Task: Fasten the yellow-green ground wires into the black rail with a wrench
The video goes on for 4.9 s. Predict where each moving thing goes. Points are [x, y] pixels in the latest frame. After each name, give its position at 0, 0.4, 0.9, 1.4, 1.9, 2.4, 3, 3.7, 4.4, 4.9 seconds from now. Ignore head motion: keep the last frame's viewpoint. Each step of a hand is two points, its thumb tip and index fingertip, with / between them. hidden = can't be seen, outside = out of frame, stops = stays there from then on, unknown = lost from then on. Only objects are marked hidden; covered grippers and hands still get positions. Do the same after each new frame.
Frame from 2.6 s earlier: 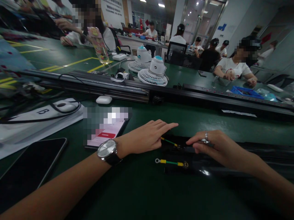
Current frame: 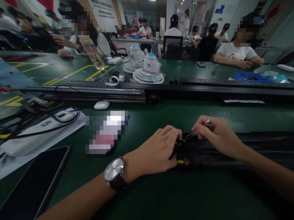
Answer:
small metal wrench: [197, 132] [199, 133] [197, 132] [195, 137] [195, 139] [193, 142] [195, 141] [196, 137] [197, 135] [195, 135]
left hand: [179, 160]/[183, 140] [185, 165]/[184, 138] [183, 163]/[184, 137] [187, 167]/[185, 138] [189, 170]/[187, 138] [188, 167]/[178, 134] [189, 169]/[178, 137] [189, 166]/[179, 136] [190, 167]/[181, 136] [189, 165]/[179, 137]
right hand: [194, 127]/[194, 134] [193, 129]/[195, 136] [189, 128]/[191, 137] [183, 140]/[189, 141] [182, 141]/[191, 144] [181, 142]/[190, 146] [184, 140]/[192, 145] [186, 141]/[189, 142] [190, 141]/[187, 141] [188, 138]/[183, 141]

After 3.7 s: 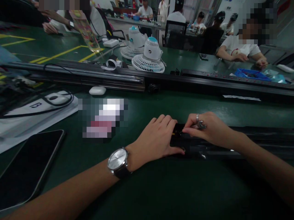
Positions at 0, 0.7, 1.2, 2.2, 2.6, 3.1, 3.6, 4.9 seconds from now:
small metal wrench: [194, 128] [195, 126] [193, 125] [191, 128] [192, 129] [194, 132] [197, 133] [191, 133]
left hand: [185, 154]/[177, 126] [185, 155]/[178, 127] [184, 153]/[177, 127] [183, 153]/[179, 126] [186, 158]/[178, 127] [188, 160]/[178, 130] [187, 162]/[179, 131] [179, 147]/[179, 129]
right hand: [183, 131]/[186, 132] [188, 131]/[185, 131] [186, 128]/[181, 130] [182, 132]/[185, 131] [182, 132]/[183, 133] [187, 136]/[185, 140] [189, 135]/[183, 139] [182, 135]/[185, 137]

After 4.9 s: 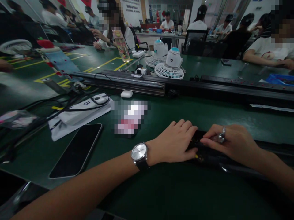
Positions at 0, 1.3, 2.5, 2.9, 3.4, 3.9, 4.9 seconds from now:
small metal wrench: [212, 139] [213, 135] [213, 133] [213, 134] [217, 133] [218, 131] [214, 133]
left hand: [198, 151]/[198, 134] [202, 159]/[200, 133] [201, 157]/[203, 134] [203, 162]/[201, 134] [205, 162]/[200, 133] [203, 160]/[200, 134] [202, 159]/[202, 133]
right hand: [202, 140]/[205, 142] [206, 138]/[202, 138] [205, 133]/[203, 135] [206, 137]/[205, 140] [210, 135]/[206, 138] [209, 129]/[207, 132] [206, 135]/[205, 137]

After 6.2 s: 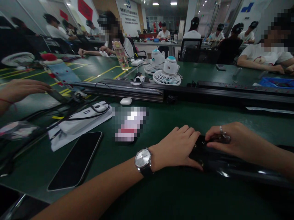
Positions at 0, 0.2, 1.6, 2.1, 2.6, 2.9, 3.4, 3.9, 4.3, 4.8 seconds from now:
small metal wrench: [217, 139] [221, 134] [211, 141] [216, 143] [211, 138] [210, 141] [210, 141] [211, 143] [212, 142] [218, 139]
left hand: [205, 174]/[201, 139] [205, 173]/[202, 139] [204, 168]/[202, 138] [203, 167]/[201, 137] [205, 170]/[202, 137] [204, 165]/[201, 138] [207, 170]/[202, 138] [201, 163]/[203, 138] [202, 164]/[202, 138] [204, 165]/[202, 138]
right hand: [210, 143]/[206, 144] [212, 139]/[208, 140] [204, 143]/[200, 144] [209, 145]/[202, 146] [205, 142]/[202, 142] [202, 144]/[201, 145] [204, 142]/[201, 146] [204, 144]/[202, 146] [206, 144]/[200, 146] [213, 141]/[205, 142]

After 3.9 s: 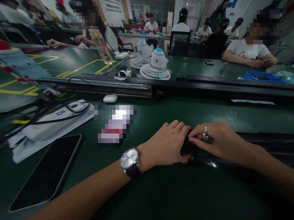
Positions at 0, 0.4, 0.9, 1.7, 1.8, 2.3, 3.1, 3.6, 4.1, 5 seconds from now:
small metal wrench: [199, 137] [201, 137] [206, 133] [200, 133] [199, 133] [198, 135] [202, 133] [207, 128] [202, 129] [199, 134]
left hand: [191, 158]/[192, 133] [192, 159]/[191, 133] [194, 160]/[191, 133] [187, 153]/[191, 135] [190, 154]/[192, 134] [194, 157]/[193, 134] [196, 162]/[192, 133] [196, 161]/[190, 133] [191, 158]/[194, 129] [191, 154]/[193, 133]
right hand: [193, 139]/[191, 142] [195, 140]/[189, 142] [201, 136]/[193, 138] [194, 135]/[195, 139] [193, 136]/[193, 139] [192, 138]/[190, 140] [198, 138]/[191, 140] [201, 132]/[195, 134] [196, 133]/[197, 138] [195, 137]/[194, 140]

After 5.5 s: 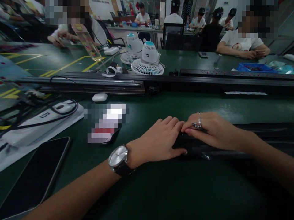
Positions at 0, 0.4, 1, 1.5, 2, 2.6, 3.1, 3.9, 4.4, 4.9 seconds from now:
small metal wrench: [192, 128] [194, 129] [196, 127] [197, 120] [196, 123] [195, 123] [194, 125] [195, 122] stops
left hand: [187, 153]/[186, 130] [187, 153]/[187, 129] [187, 153]/[186, 129] [186, 153]/[185, 128] [187, 153]/[184, 130] [188, 156]/[185, 128] [185, 152]/[187, 124] [180, 142]/[188, 125] [185, 151]/[186, 130] [188, 155]/[188, 128]
right hand: [188, 131]/[184, 135] [191, 134]/[183, 137] [191, 134]/[186, 136] [190, 123]/[189, 126] [190, 127]/[187, 130] [190, 126]/[186, 128] [189, 127]/[185, 130] [190, 125]/[189, 128] stops

